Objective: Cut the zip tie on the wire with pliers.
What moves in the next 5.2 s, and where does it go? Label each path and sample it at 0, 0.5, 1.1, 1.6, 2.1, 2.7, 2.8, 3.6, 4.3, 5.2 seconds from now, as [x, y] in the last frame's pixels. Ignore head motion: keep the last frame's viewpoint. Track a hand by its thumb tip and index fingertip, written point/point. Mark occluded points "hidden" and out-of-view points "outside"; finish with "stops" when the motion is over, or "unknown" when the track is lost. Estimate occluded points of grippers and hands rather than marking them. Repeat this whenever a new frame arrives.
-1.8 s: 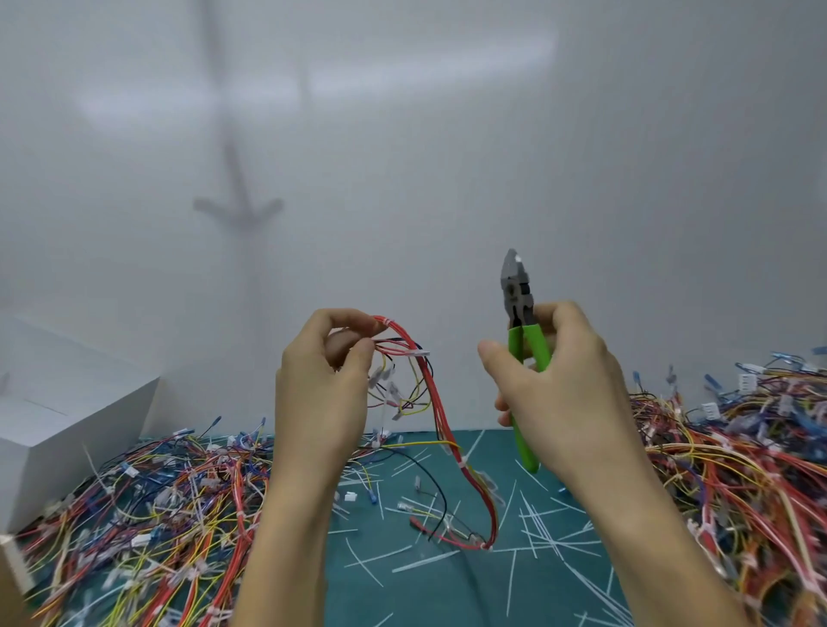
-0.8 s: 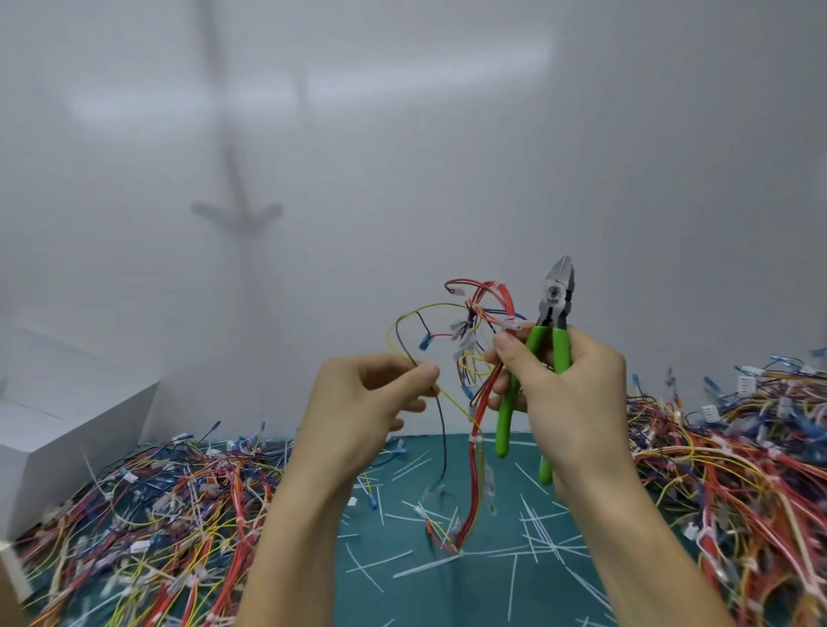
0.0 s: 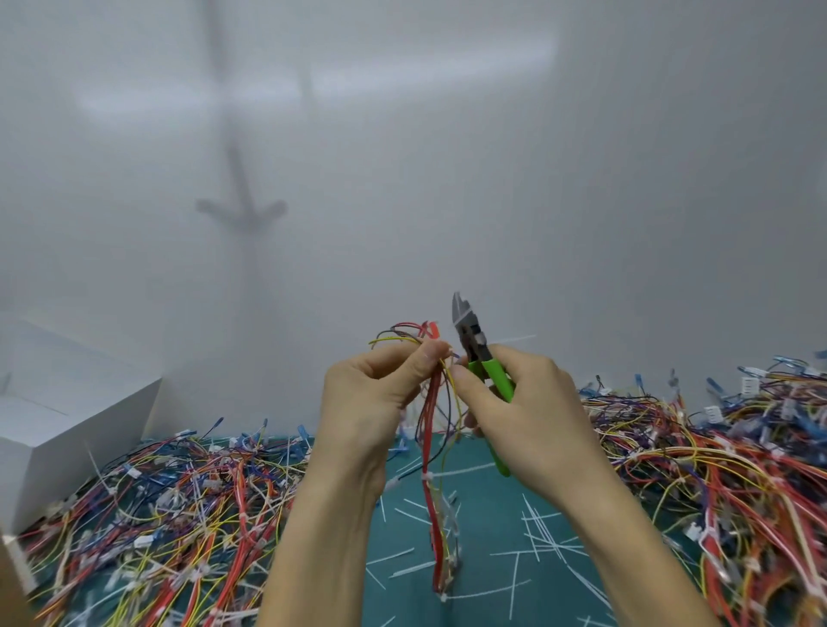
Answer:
green-handled cutting pliers: [490, 368] [483, 392] [488, 388] [477, 388] [486, 393] [480, 400] [479, 399] [490, 373] [496, 380] [495, 363]
red multicolored wire harness: [429, 414] [418, 415] [426, 414] [435, 422] [431, 421] [422, 426] [423, 425] [428, 422] [451, 438] [454, 430]
left hand: [449, 347]/[449, 350] [418, 341]/[430, 345] [426, 335]/[438, 357] [425, 350]/[438, 382] [424, 326]/[433, 356] [417, 338]/[410, 371] [416, 336]/[405, 373] [403, 349]/[417, 365] [423, 344]/[440, 378] [427, 338]/[441, 367]
right hand: [450, 360]/[464, 392] [445, 362]/[485, 418] [454, 356]/[470, 414] [441, 357]/[476, 419] [445, 356]/[489, 418] [434, 365]/[483, 428] [433, 364]/[486, 427] [434, 343]/[463, 407] [447, 387]/[454, 400] [443, 362]/[449, 378]

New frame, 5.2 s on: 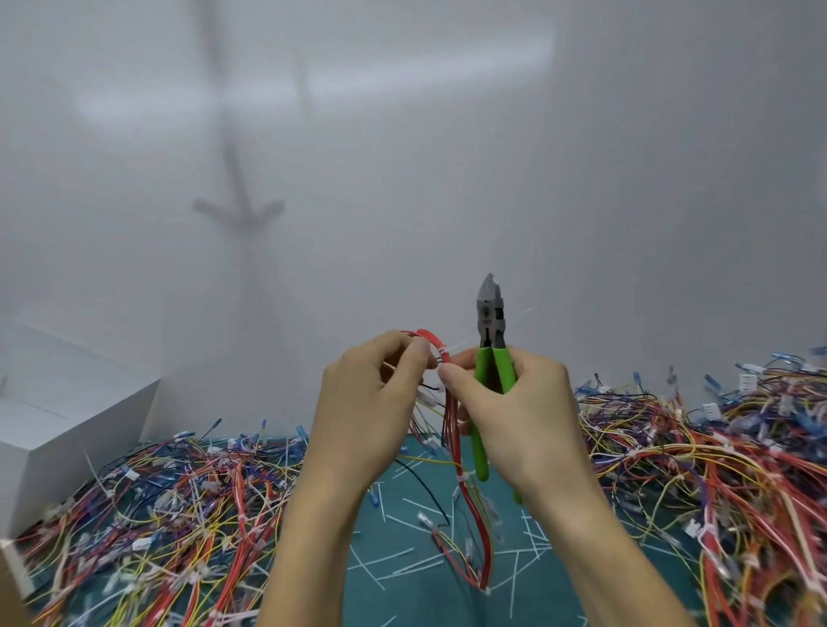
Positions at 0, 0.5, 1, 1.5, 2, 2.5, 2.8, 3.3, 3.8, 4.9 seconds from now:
green-handled cutting pliers: [494, 362] [457, 348] [476, 387] [483, 390] [449, 359] [447, 359] [445, 357] [468, 405] stops
red multicolored wire harness: [454, 429] [437, 417] [426, 413] [431, 412] [429, 411] [428, 410] [426, 406] [426, 397] stops
left hand: [425, 338]/[439, 366] [419, 342]/[431, 360] [418, 339]/[425, 362] [428, 338]/[431, 357] [426, 338]/[430, 353] [425, 339]/[429, 349] [422, 339]/[426, 347] [422, 335]/[424, 338] stops
right hand: [442, 361]/[448, 377] [458, 340]/[453, 400] [445, 359]/[479, 420] [449, 354]/[471, 414] [448, 353]/[473, 423] [446, 352]/[473, 426] [446, 351]/[466, 430] [447, 346]/[457, 434] [449, 348]/[455, 436] [447, 347]/[448, 436]

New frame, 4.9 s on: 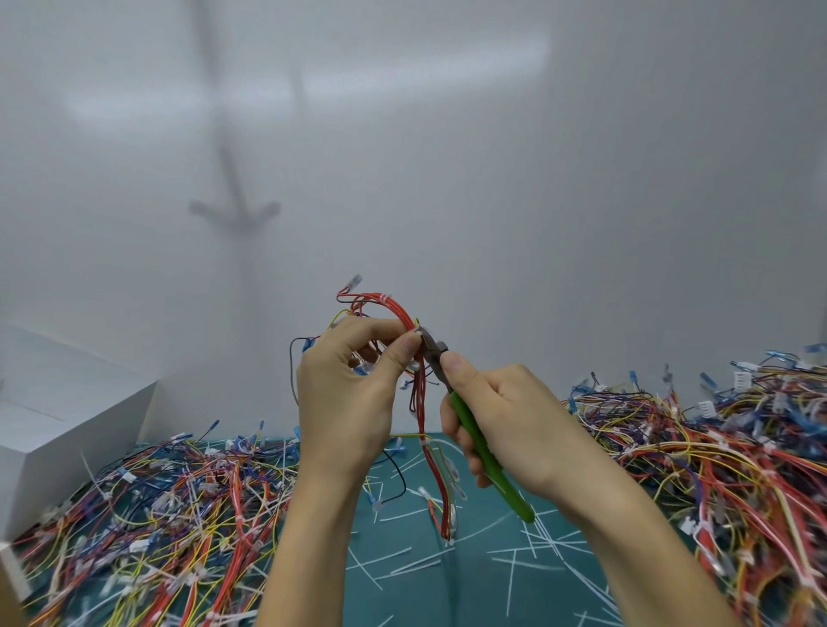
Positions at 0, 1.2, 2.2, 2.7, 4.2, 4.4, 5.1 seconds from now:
green-handled cutting pliers: [461, 408] [525, 345] [558, 341] [574, 337] [575, 338] [556, 341] [533, 345]
red multicolored wire harness: [419, 398] [479, 406] [501, 417] [494, 416] [496, 418] [478, 422] [474, 431]
left hand: [414, 334]/[416, 337] [413, 320]/[421, 320] [449, 337]/[454, 358] [458, 361]/[454, 374] [422, 358]/[428, 381] [406, 379]/[400, 402] [467, 390]/[477, 412]
right hand: [441, 347]/[444, 435] [453, 373]/[486, 367] [478, 362]/[515, 353] [488, 347]/[529, 351] [496, 350]/[531, 353] [481, 359]/[511, 359] [461, 364]/[491, 365]

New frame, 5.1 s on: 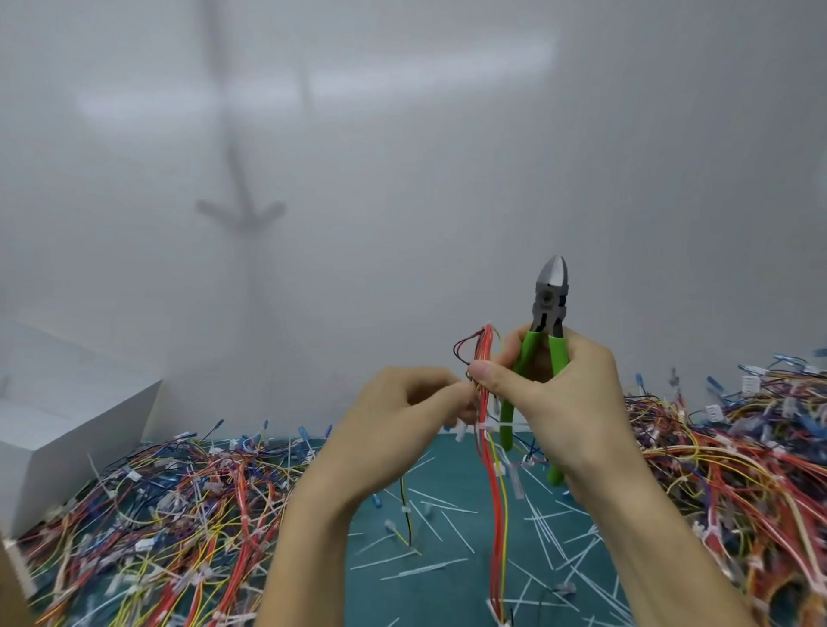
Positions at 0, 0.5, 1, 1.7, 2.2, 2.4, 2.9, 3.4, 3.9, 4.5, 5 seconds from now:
green-handled cutting pliers: [544, 348] [568, 347] [503, 389] [463, 365] [458, 358] [458, 357] [454, 359] [450, 360] [450, 360] [447, 360] [511, 387]
red multicolored wire harness: [485, 433] [462, 418] [431, 401] [447, 395] [452, 395] [453, 395] [442, 394] [439, 396] [438, 396] [437, 393] [451, 408]
left hand: [477, 392]/[487, 414] [454, 375]/[461, 368] [413, 352]/[418, 334] [431, 346]/[432, 323] [440, 349]/[439, 324] [440, 349]/[440, 326] [436, 352]/[432, 324] [431, 352]/[430, 324] [434, 353]/[432, 325] [429, 350]/[428, 324] [415, 337]/[410, 325]
right hand: [471, 366]/[502, 367] [540, 308]/[518, 347] [481, 375]/[494, 424] [468, 361]/[489, 416] [465, 357]/[494, 414] [462, 356]/[501, 423] [456, 360]/[487, 428] [452, 362]/[480, 433] [448, 357]/[482, 434] [448, 353]/[476, 438] [445, 418]/[459, 419]

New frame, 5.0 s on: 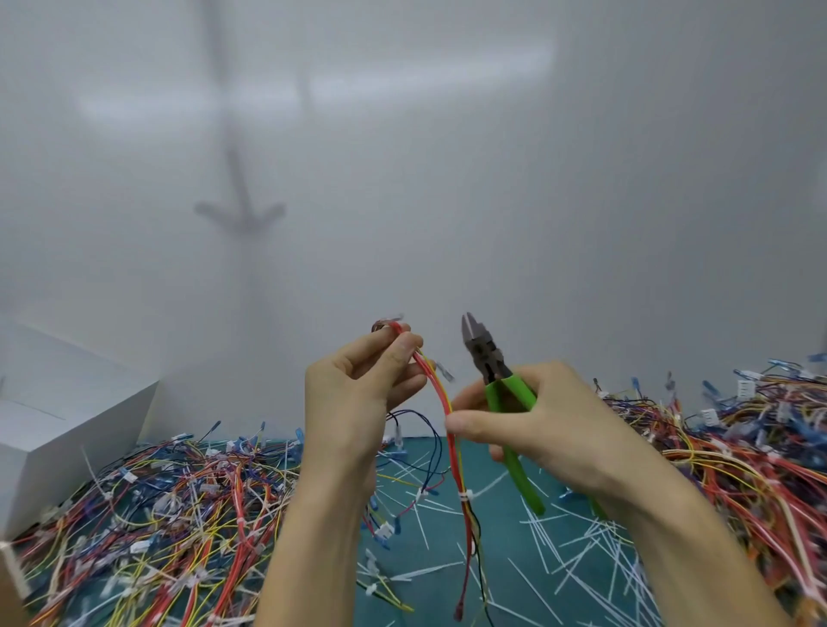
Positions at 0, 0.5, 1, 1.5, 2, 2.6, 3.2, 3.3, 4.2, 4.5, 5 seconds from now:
green-handled cutting pliers: [507, 390] [539, 360] [537, 360] [537, 357] [457, 369] [456, 368] [458, 363] [458, 362] [451, 371] [450, 372] [515, 382]
red multicolored wire harness: [447, 411] [488, 420] [486, 435] [466, 429] [444, 418] [452, 412] [457, 411] [455, 410] [440, 409] [437, 410] [400, 414]
left hand: [412, 340]/[407, 329] [498, 441]/[493, 421] [497, 412]/[484, 409] [449, 371]/[439, 374] [425, 350]/[420, 342] [437, 351]/[430, 341] [449, 350]/[436, 342] [449, 350]/[434, 340] [440, 362]/[427, 349] [438, 359]/[425, 345] [422, 370]/[406, 355]
right hand: [441, 421]/[455, 422] [481, 368]/[488, 370] [483, 361]/[491, 362] [499, 326]/[497, 366] [463, 361]/[476, 429] [469, 366]/[488, 426] [464, 357]/[499, 416] [465, 356]/[496, 417] [454, 363]/[478, 444] [454, 365]/[479, 447] [495, 333]/[474, 371]

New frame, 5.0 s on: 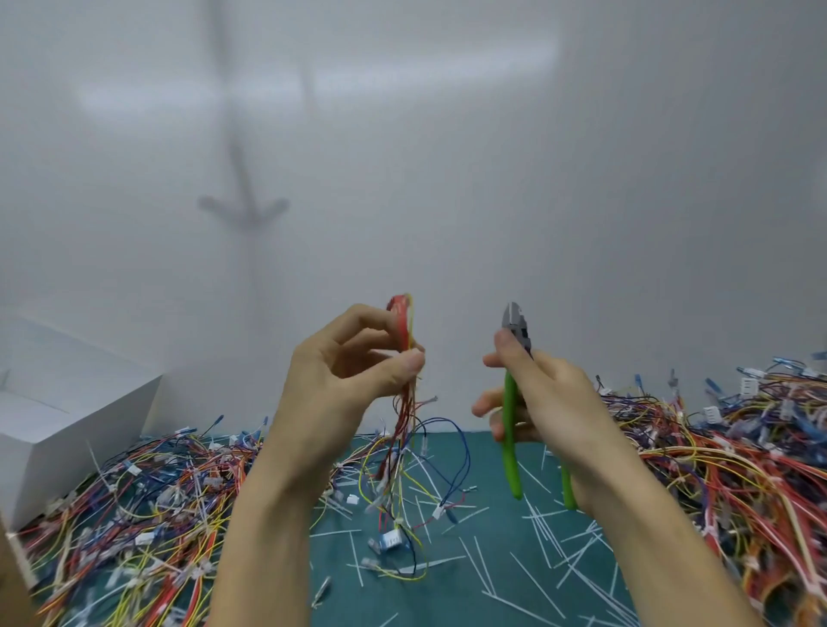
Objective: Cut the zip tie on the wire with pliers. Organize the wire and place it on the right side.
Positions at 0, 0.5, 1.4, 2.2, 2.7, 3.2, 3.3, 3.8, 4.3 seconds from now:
green-handled cutting pliers: [521, 378] [538, 367] [507, 393] [576, 526] [538, 524] stops
red multicolored wire harness: [406, 407] [523, 437] [362, 427] [299, 361] [441, 392] [506, 377] [513, 377] [484, 386] [494, 384]
left hand: [428, 364]/[412, 349] [436, 451]/[450, 431] [355, 365]/[360, 348] [306, 343]/[329, 297] [450, 383]/[464, 337] [460, 358]/[473, 326] [413, 326]/[420, 301] [420, 348]/[433, 347] [384, 326]/[405, 325]
right hand: [501, 328]/[479, 366] [486, 399]/[475, 363] [472, 377]/[476, 421] [501, 492]/[537, 478] [443, 324]/[438, 322] [516, 319]/[505, 310] [525, 321]/[509, 311] [500, 335]/[473, 329] [504, 336]/[478, 332]

